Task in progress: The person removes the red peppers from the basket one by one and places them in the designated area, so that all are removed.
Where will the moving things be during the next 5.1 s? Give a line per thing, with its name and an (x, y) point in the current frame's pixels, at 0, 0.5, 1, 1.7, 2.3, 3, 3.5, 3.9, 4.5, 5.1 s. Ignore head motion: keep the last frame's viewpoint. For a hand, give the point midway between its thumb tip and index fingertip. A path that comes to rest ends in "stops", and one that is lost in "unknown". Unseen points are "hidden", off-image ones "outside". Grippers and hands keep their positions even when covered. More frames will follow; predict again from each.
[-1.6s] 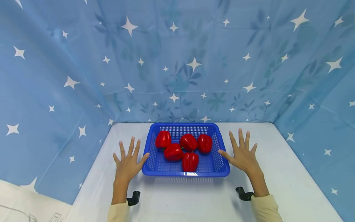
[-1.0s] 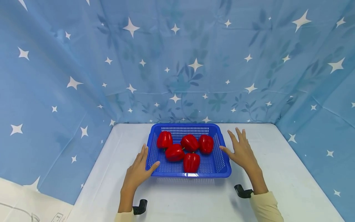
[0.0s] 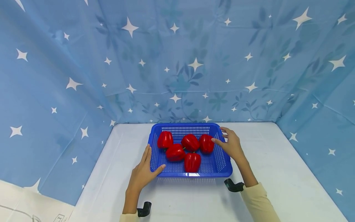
red bell pepper: (206, 144) (206, 144) (206, 144) (206, 143) (205, 143) (203, 144) (203, 143) (204, 141) (206, 137) (211, 133)
right hand: (220, 134) (212, 135) (209, 136) (207, 139) (206, 140) (205, 140) (205, 140) (206, 138) (209, 135) (213, 131)

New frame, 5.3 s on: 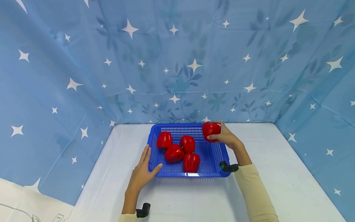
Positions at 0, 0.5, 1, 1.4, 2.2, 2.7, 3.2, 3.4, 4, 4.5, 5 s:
red bell pepper: (211, 132) (223, 125) (234, 127) (236, 131) (238, 137) (237, 137) stops
right hand: (214, 130) (227, 124) (238, 127) (241, 131) (242, 138) unknown

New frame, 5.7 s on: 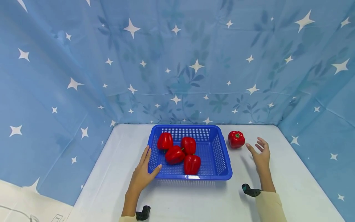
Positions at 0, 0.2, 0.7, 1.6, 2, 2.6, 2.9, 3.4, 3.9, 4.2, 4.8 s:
red bell pepper: (192, 165) (192, 165) (192, 165) (192, 165) (192, 165) (192, 165) (192, 165) (191, 165) (192, 164) (193, 162) (194, 155)
right hand: (257, 140) (258, 136) (239, 130) (208, 145) (202, 152) (195, 155) (193, 156) (192, 159) (192, 159) (194, 156) (197, 149)

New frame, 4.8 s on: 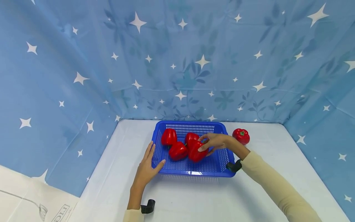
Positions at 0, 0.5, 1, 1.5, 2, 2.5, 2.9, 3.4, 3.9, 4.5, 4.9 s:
red bell pepper: (198, 152) (203, 148) (206, 144) (209, 141) (215, 134) (234, 124) (257, 119) (263, 134) (260, 138) stops
right hand: (201, 146) (205, 142) (210, 139) (211, 135) (217, 130) (236, 118) (262, 113) (267, 129) (265, 132) stops

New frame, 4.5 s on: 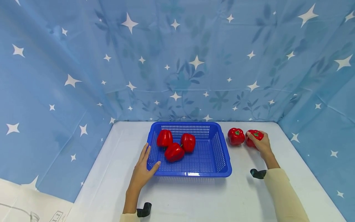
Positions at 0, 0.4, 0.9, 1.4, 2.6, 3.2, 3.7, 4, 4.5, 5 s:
right hand: (259, 133) (258, 132) (256, 132) (257, 132) (261, 133) (264, 124) (241, 115) (224, 114) (202, 128) (195, 134)

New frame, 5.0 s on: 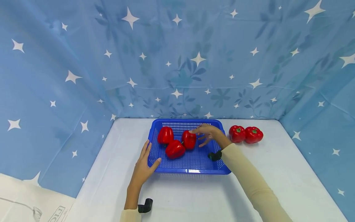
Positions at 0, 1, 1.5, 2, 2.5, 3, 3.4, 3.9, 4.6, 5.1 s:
red bell pepper: (189, 140) (189, 140) (189, 141) (191, 140) (193, 137) (193, 134) (194, 134) (197, 131) (204, 125) (216, 121)
right hand: (196, 131) (191, 136) (190, 137) (192, 136) (195, 133) (194, 130) (195, 130) (199, 127) (206, 118) (220, 116)

